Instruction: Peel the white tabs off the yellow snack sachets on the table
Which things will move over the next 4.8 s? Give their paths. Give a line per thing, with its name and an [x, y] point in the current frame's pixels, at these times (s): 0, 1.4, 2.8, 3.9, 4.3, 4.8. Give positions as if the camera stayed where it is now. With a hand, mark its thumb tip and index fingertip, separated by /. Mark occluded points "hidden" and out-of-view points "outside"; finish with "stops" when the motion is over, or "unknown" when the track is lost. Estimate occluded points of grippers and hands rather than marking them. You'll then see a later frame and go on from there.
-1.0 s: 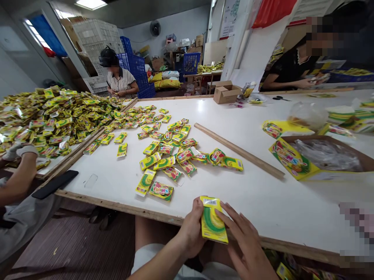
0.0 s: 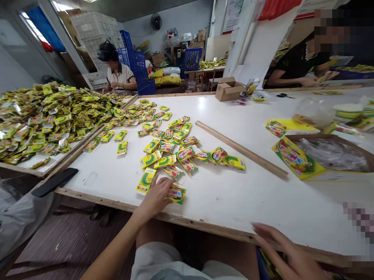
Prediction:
yellow snack sachet: [175, 194] [201, 208] hidden hidden hidden hidden
yellow snack sachet: [146, 181] [146, 181] [164, 181] [202, 207] stops
left hand: [170, 197]/[178, 182] [200, 195]/[203, 194] [166, 187]/[165, 180] [199, 195]/[199, 189] [201, 192]/[201, 191] [197, 194]/[201, 192]

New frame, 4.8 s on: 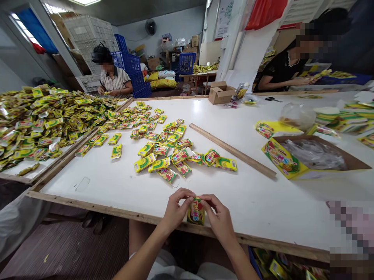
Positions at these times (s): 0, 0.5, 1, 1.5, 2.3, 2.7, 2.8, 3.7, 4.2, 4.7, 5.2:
yellow snack sachet: [168, 176] [173, 177] [188, 198] [191, 210] [190, 209] [191, 210] [204, 214] hidden hidden hidden hidden
yellow snack sachet: [183, 170] [183, 170] [183, 170] [183, 170] [183, 170] [183, 170] [183, 170] [191, 193] [197, 208] [196, 211] [196, 211]
left hand: [190, 196]/[194, 195] [171, 182]/[181, 173] [193, 198]/[186, 183] [191, 199]/[189, 193] [191, 193]/[191, 193] [189, 197]/[192, 194] [187, 195]/[192, 190] [203, 193]/[205, 193] [195, 200]/[195, 193] [194, 197]/[196, 196] [195, 194]/[196, 194]

